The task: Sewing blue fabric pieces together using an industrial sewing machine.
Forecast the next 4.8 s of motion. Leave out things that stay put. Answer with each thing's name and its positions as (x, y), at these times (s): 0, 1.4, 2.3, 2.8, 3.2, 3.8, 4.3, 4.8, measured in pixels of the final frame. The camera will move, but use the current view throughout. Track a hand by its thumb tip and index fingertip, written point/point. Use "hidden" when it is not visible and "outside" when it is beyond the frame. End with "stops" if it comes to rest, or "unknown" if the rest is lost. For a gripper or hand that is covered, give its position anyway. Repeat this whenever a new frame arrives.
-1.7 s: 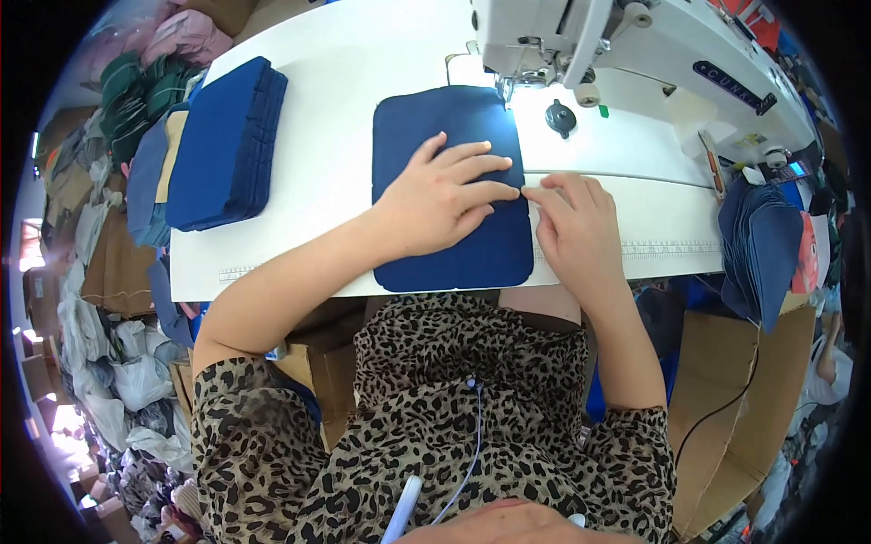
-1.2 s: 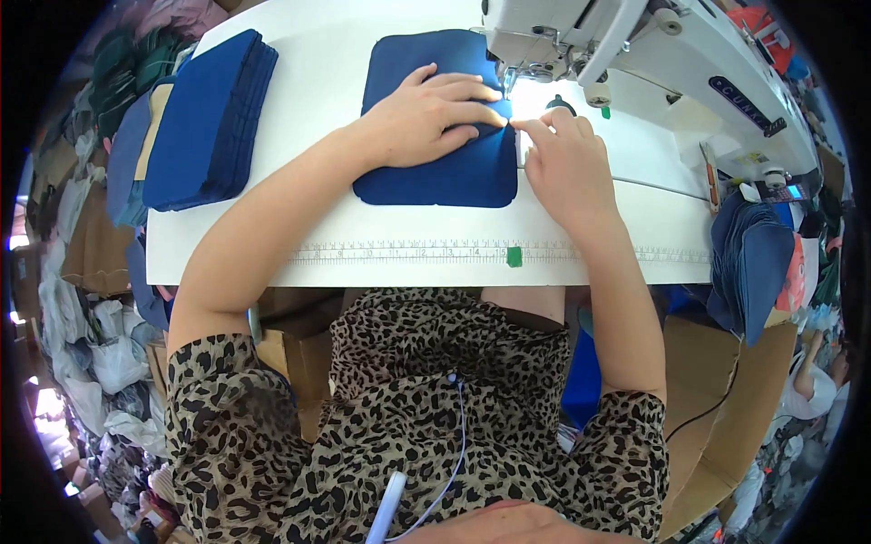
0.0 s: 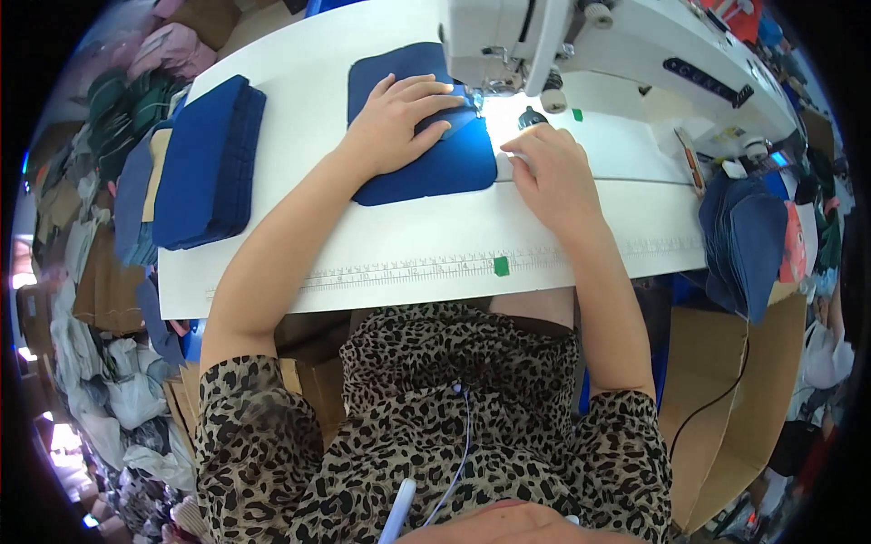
blue fabric panel with sewn pocket: (422, 125) (449, 229) (453, 225) (454, 224) (453, 225) (455, 222) (457, 227) (466, 219)
left hand: (443, 124)/(455, 103) (473, 223)/(458, 137) (476, 199)/(480, 147) stops
right hand: (517, 162)/(506, 152) (510, 190)/(504, 155) (516, 189)/(512, 154) (518, 191)/(516, 155) (510, 201)/(511, 157) (510, 196)/(513, 151) (510, 197)/(511, 155) (520, 187)/(519, 148)

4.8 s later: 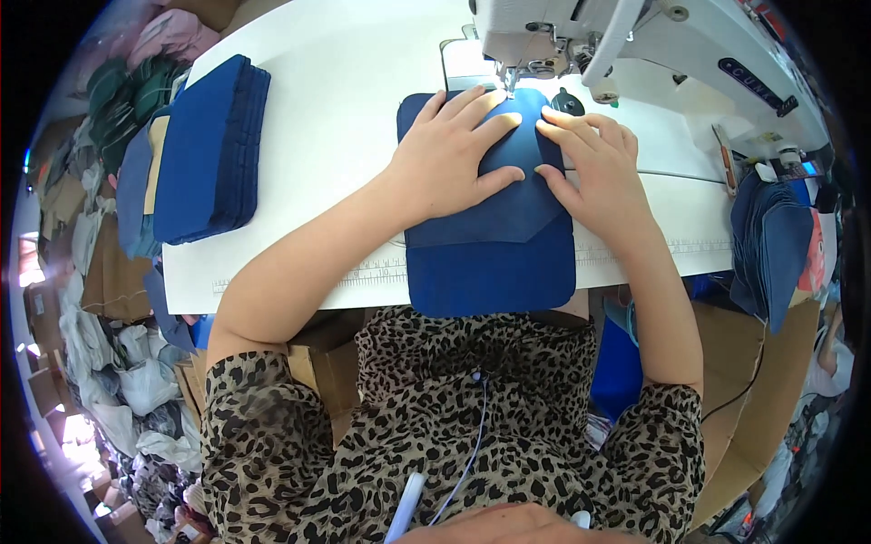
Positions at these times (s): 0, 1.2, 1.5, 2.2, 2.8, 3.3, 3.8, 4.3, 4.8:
blue fabric panel with sewn pocket: (487, 204) (480, 199) (487, 200) (481, 129) (478, 90) (477, 86) (474, 78) (440, 206) (429, 197)
left hand: (511, 174)/(515, 119) (477, 251)/(503, 235) (487, 254)/(515, 237) (484, 159)/(499, 145) (483, 110)/(491, 101) (481, 107)/(492, 91) (480, 104)/(481, 78) (445, 256)/(445, 218) (466, 155)/(464, 91)
right hand: (546, 171)/(545, 130) (549, 241)/(530, 231) (556, 238)/(538, 229) (550, 152)/(524, 141) (551, 123)/(522, 101) (550, 120)/(521, 95) (550, 116)/(529, 95) (510, 200)/(508, 184) (494, 262)/(479, 223)

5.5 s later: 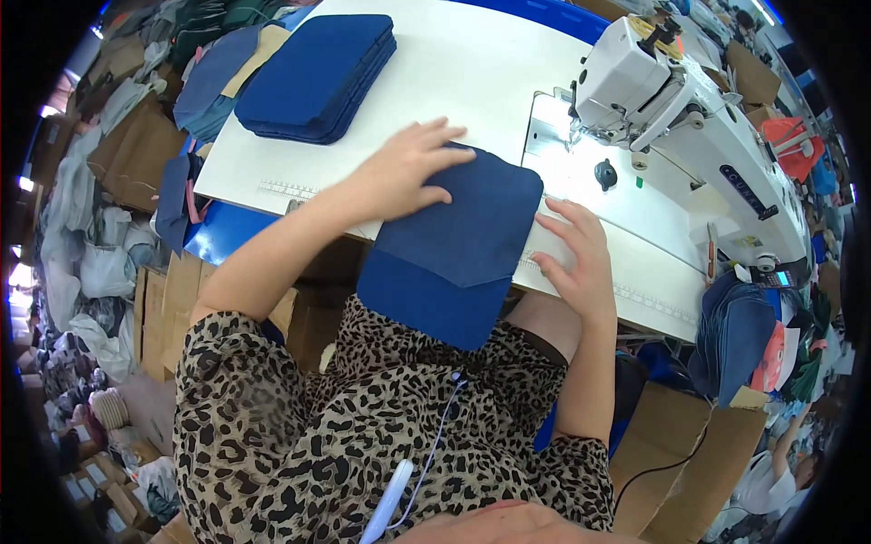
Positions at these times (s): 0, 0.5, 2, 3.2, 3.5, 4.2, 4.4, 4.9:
blue fabric panel with sewn pocket: (453, 245) (442, 233) (449, 220) (443, 232) (437, 258) (441, 272) (362, 253) (218, 277)
left hand: (440, 199)/(463, 154) (456, 263)/(488, 200) (402, 284)/(405, 276) (419, 283)/(429, 263) (405, 247)/(421, 245) (430, 246)/(438, 225) (335, 251)/(353, 220) (174, 283)/(176, 269)
right hand: (538, 255)/(542, 218) (525, 256)/(534, 212) (502, 251)/(516, 214) (505, 254)/(513, 218) (511, 263)/(513, 249) (514, 260)/(515, 253) (535, 245)/(527, 222) (534, 237)/(530, 219)

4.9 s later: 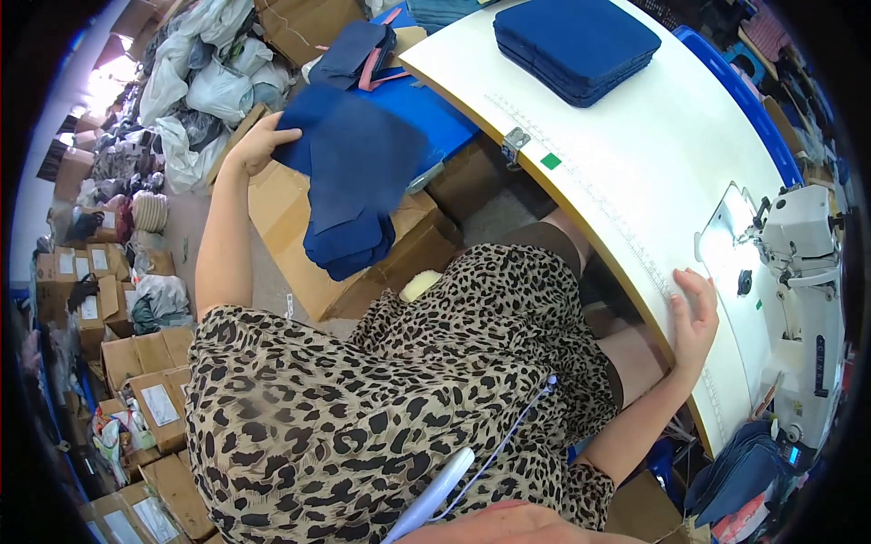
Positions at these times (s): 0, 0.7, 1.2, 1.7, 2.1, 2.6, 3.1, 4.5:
blue fabric panel with sewn pocket: (348, 150) (342, 205) (364, 210) (364, 210) (364, 210) hidden hidden hidden
royal blue rounded fabric panel: (577, 38) (577, 38) (577, 38) (590, 32) (636, 52) (677, 261) (688, 254) (678, 239)
grey-blue pocket fabric piece: (746, 473) (746, 473) (746, 473) (746, 473) (746, 473) (746, 473) (741, 496) (671, 248)
left hand: (300, 131)/(307, 119) (335, 223)/(349, 220) (553, 135)/(554, 110) (560, 75)/(557, 58) (632, 122)/(625, 110) (627, 300)/(650, 295) (653, 289)/(666, 285) (699, 211)/(694, 206)
right hand: (674, 297)/(679, 279) (672, 293)/(677, 276) (668, 290)/(675, 277) (662, 292)/(671, 278) (664, 297)/(673, 284) (745, 437)/(756, 442) (747, 483)/(747, 484) (647, 315)/(652, 308)

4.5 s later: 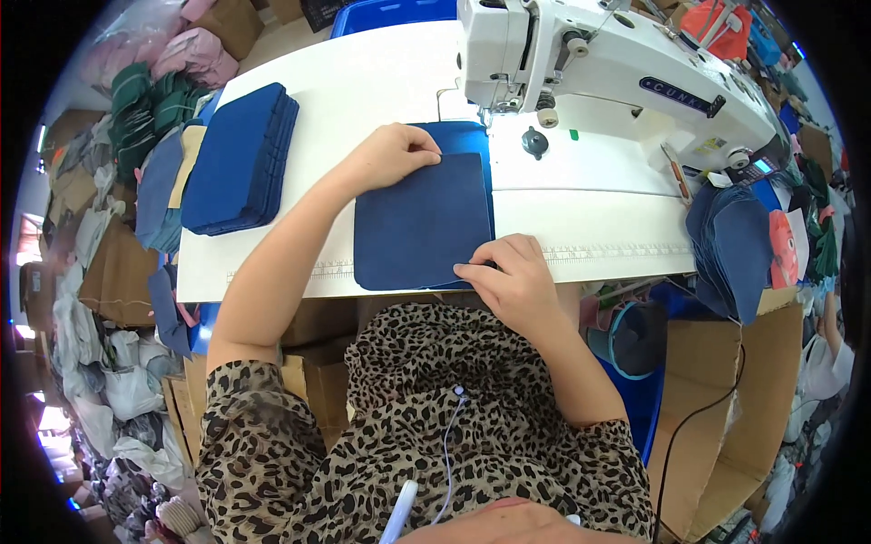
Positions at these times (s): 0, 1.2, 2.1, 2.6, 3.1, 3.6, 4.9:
royal blue rounded fabric panel: (425, 205) (428, 205) (432, 206) (432, 207) (434, 207) (432, 205) (435, 175)
grey-blue pocket fabric piece: (421, 220) (428, 224) (433, 226) (432, 226) (434, 225) (432, 223) (434, 191)
left hand: (434, 158)/(433, 158) (449, 162)/(442, 153) (477, 187)/(480, 172) (478, 185)/(477, 170) (479, 185)/(478, 170) (479, 184)/(478, 167) (477, 156)/(483, 135)
right hand: (471, 277)/(462, 271) (490, 284)/(474, 277) (507, 295)/(495, 281) (494, 290)/(497, 280) (496, 289)/(499, 281) (500, 289)/(502, 276) (489, 277)/(493, 248)

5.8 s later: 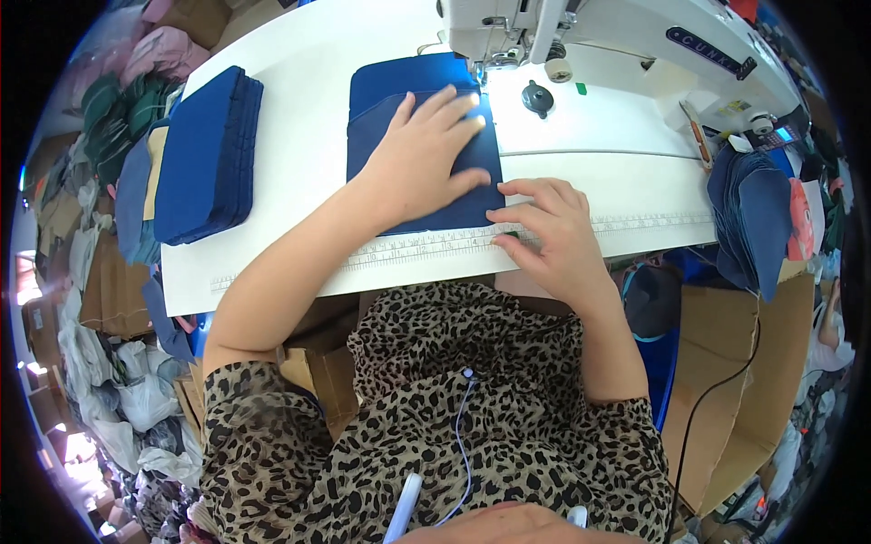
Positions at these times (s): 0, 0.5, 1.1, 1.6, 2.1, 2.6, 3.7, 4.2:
royal blue rounded fabric panel: (425, 143) (419, 139) (420, 96) (407, 63) (405, 58) (389, 70) (428, 217) (429, 216)
grey-blue pocket fabric piece: (425, 160) (419, 158) (422, 111) (408, 77) (407, 71) (400, 77) (430, 188) (430, 187)
left hand: (478, 173)/(475, 121) (472, 213)/(474, 160) (476, 158)/(475, 109) (462, 100)/(450, 63) (459, 99)/(446, 64) (445, 98)/(438, 64) (462, 176)/(472, 143) (446, 150)/(478, 128)
right hand: (504, 240)/(500, 220) (524, 224)/(502, 209) (529, 171)/(501, 157) (517, 132)/(497, 120) (521, 130)/(507, 120) (521, 132)/(508, 120) (492, 276)/(497, 252) (485, 278)/(492, 253)

